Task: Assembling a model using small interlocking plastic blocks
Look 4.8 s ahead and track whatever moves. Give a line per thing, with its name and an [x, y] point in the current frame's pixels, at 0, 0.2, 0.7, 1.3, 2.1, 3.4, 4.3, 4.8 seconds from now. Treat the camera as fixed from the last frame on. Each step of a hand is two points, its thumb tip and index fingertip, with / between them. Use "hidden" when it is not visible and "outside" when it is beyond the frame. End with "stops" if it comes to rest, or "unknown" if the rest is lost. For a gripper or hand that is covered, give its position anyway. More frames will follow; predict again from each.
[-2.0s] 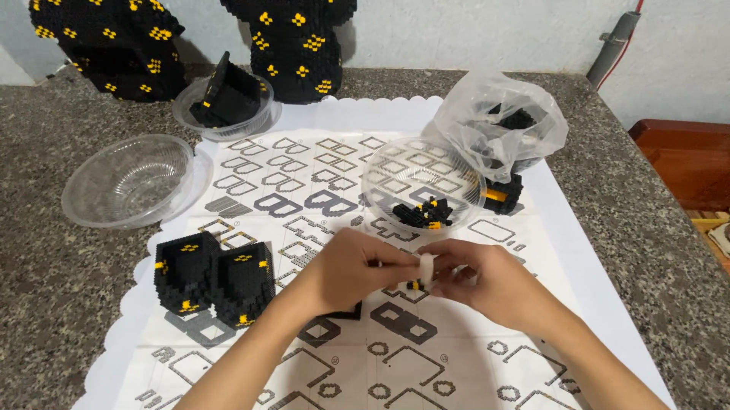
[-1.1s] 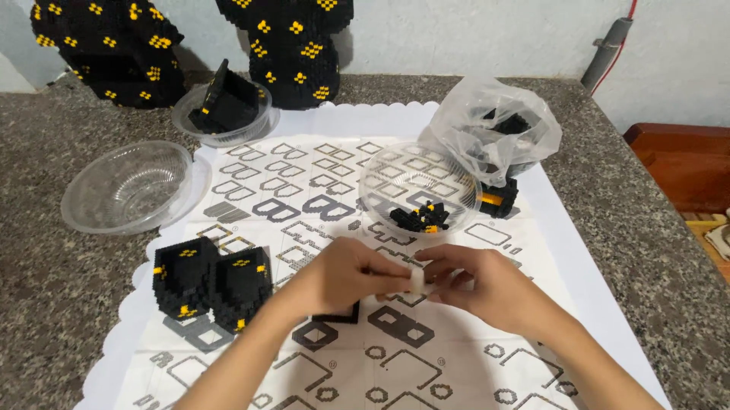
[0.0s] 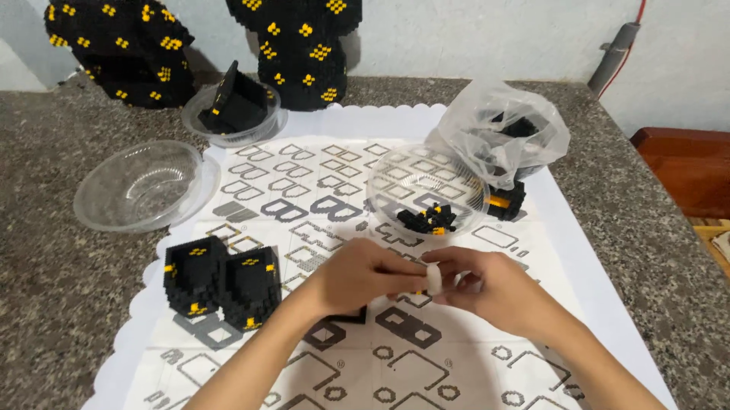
small white plastic hammer: [430, 278] [423, 285] [377, 253] [357, 257] [329, 263] stops
clear plastic bowl with loose black and yellow blocks: [428, 194] [428, 194] [428, 194] [428, 194] [428, 194] [423, 213] [427, 224] [458, 218]
small black and yellow block strip: [422, 293] [422, 291] [422, 287] [433, 262] [421, 277] hidden hidden hidden
left hand: [422, 282]/[431, 282] [421, 286]/[425, 283] [377, 243]/[381, 272] [422, 269]/[427, 257] [410, 281]/[419, 275] [415, 276]/[404, 278] [447, 294]/[447, 273] [448, 290]/[453, 259]
right hand: [436, 296]/[421, 261] [428, 292]/[418, 266] [426, 289]/[415, 270] [442, 257]/[441, 248] [427, 286]/[424, 265] [459, 244]/[489, 278] [461, 248]/[506, 288] [505, 218]/[521, 269]

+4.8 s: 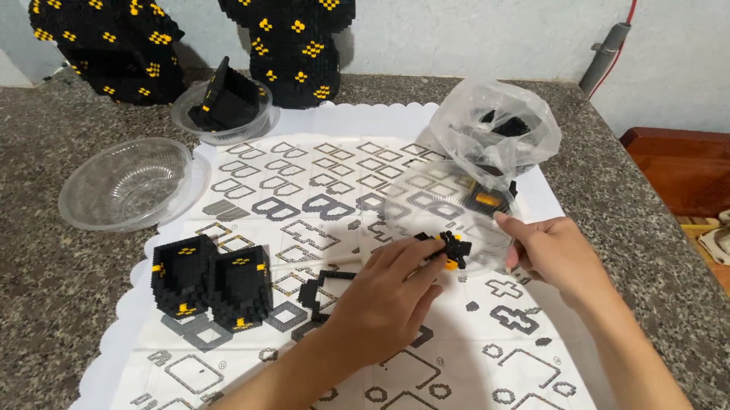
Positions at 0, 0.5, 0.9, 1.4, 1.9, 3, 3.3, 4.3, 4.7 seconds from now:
clear plastic bowl with loose black and yellow blocks: [449, 216] [449, 215] [445, 222] [431, 209] stops
small black and yellow block strip: hidden hidden hidden [462, 307] [442, 304] [436, 305] [436, 301] [435, 284] [432, 283]
small black block: hidden hidden hidden hidden [423, 301] [415, 292] [423, 297] [430, 286] hidden
left hand: [439, 288]/[445, 256] [441, 288]/[447, 253] [436, 278]/[443, 272] [422, 284]/[436, 282] [419, 304]/[436, 291] [419, 297]/[420, 291] [426, 306]/[432, 298] [424, 289]/[430, 279] [422, 290]/[427, 278]
right hand: [496, 216]/[512, 267] [493, 219]/[510, 269] [507, 205]/[532, 280] [467, 327]/[454, 312] [448, 316]/[447, 305] [442, 306]/[441, 306] [443, 302]/[435, 301] [443, 284]/[426, 276] [442, 286]/[424, 276]

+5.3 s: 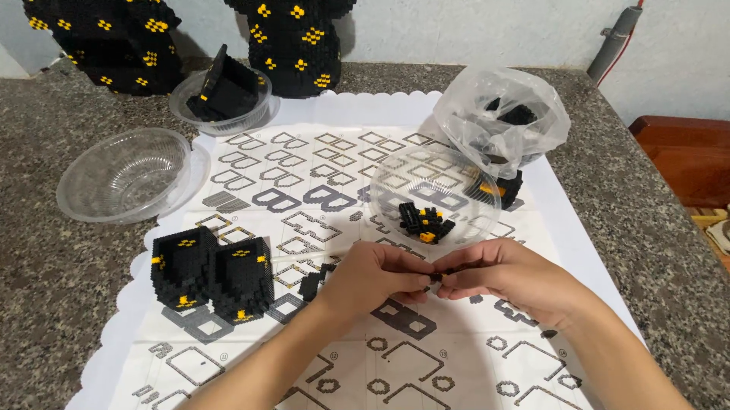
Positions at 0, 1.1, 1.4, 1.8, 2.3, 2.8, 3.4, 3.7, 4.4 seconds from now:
small white plastic hammer: [319, 253] [319, 253] [319, 253] [360, 245] [418, 281] [428, 285] [437, 285] [430, 294] [435, 293]
small black and yellow block strip: [439, 277] [440, 276] [437, 277] [423, 284] [425, 290] [431, 294] hidden hidden [422, 303]
left hand: [427, 283]/[432, 271] [426, 284]/[431, 272] [424, 284]/[431, 274] [350, 263]/[349, 247] [403, 279]/[404, 292] [415, 285]/[416, 291] [427, 287]/[433, 284] [420, 296]/[425, 292] [425, 295]/[432, 288]

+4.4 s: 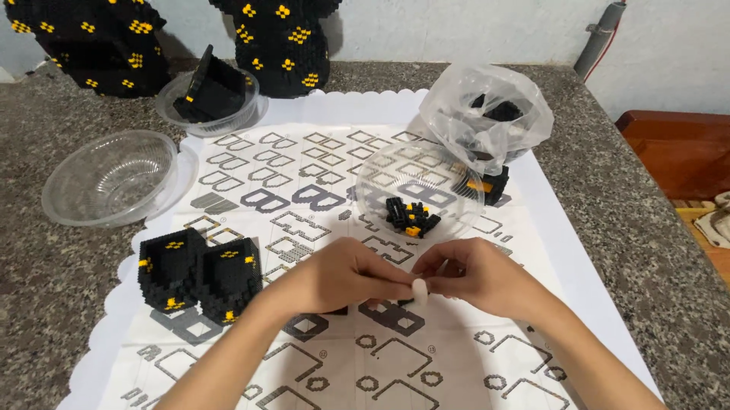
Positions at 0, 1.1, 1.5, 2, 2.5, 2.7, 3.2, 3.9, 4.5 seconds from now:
small white plastic hammer: [417, 290] [404, 295] [410, 299] [420, 288] [415, 292] [406, 286] [401, 286] hidden hidden
small black and yellow block strip: [408, 301] [417, 296] [422, 295] [422, 295] [422, 295] [411, 296] [411, 295] [394, 244] [385, 246]
left hand: [409, 293]/[417, 285] [391, 300]/[394, 293] [402, 306]/[407, 299] [408, 291]/[411, 287] [405, 293]/[408, 287] [396, 288]/[400, 284] [391, 286]/[391, 281] [378, 255]/[379, 249] [389, 265]/[382, 247]
right hand: [423, 284]/[413, 280] [421, 285]/[416, 280] [421, 285]/[414, 281] [424, 281]/[414, 279] [422, 282]/[412, 279] [418, 285]/[412, 282] [421, 284]/[411, 280] [419, 282]/[420, 283] [415, 278]/[405, 253]

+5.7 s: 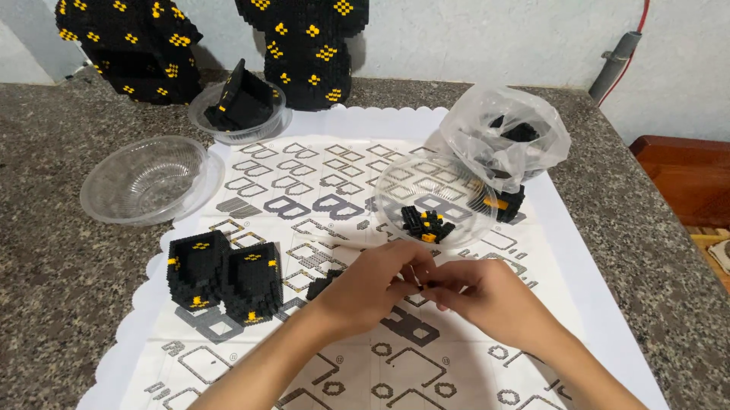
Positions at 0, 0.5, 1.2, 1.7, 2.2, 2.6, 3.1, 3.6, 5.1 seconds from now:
clear plastic bowl with loose black and yellow blocks: [436, 203] [436, 203] [436, 203] [444, 214] [436, 218] [436, 217] [432, 216] [435, 216] [438, 202]
small black and yellow block strip: [427, 286] [431, 275] [445, 274] [484, 222] [483, 221] [477, 230] [473, 233] [468, 241] [447, 283]
left hand: [414, 285]/[426, 275] [425, 283]/[429, 262] [437, 292]/[436, 252] [420, 292]/[421, 265] [427, 296]/[419, 275] [422, 296]/[428, 272] [426, 297]/[435, 270] [429, 297]/[435, 258] [422, 293]/[423, 294]
right hand: [429, 293]/[420, 296] [437, 276]/[433, 287] [451, 272]/[442, 285] [494, 225]/[486, 230] [488, 229]/[470, 221] [487, 233]/[467, 224] [473, 245]/[460, 227] [466, 250]/[457, 239] [453, 293]/[436, 288]

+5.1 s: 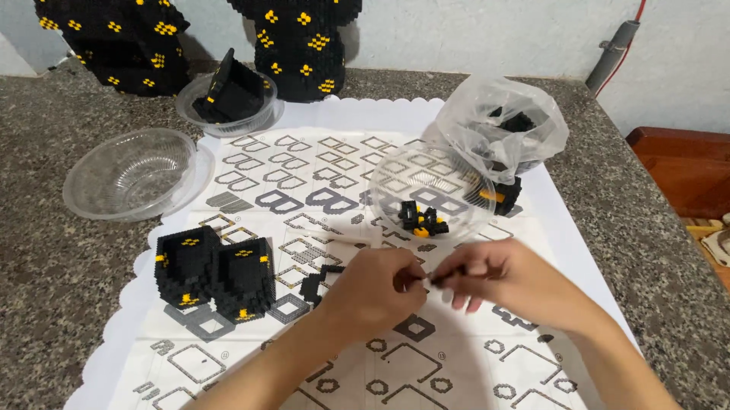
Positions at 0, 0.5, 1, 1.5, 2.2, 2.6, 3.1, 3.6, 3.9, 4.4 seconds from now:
left hand: [417, 287]/[418, 288] [421, 282]/[422, 278] [420, 279]/[421, 269] [421, 277]/[423, 268] [416, 277]/[421, 266] [416, 277]/[419, 267] [414, 276]/[418, 270] [415, 278]/[419, 271] stops
right hand: [448, 286]/[431, 281] [437, 281]/[420, 276] [432, 288]/[420, 273] stops

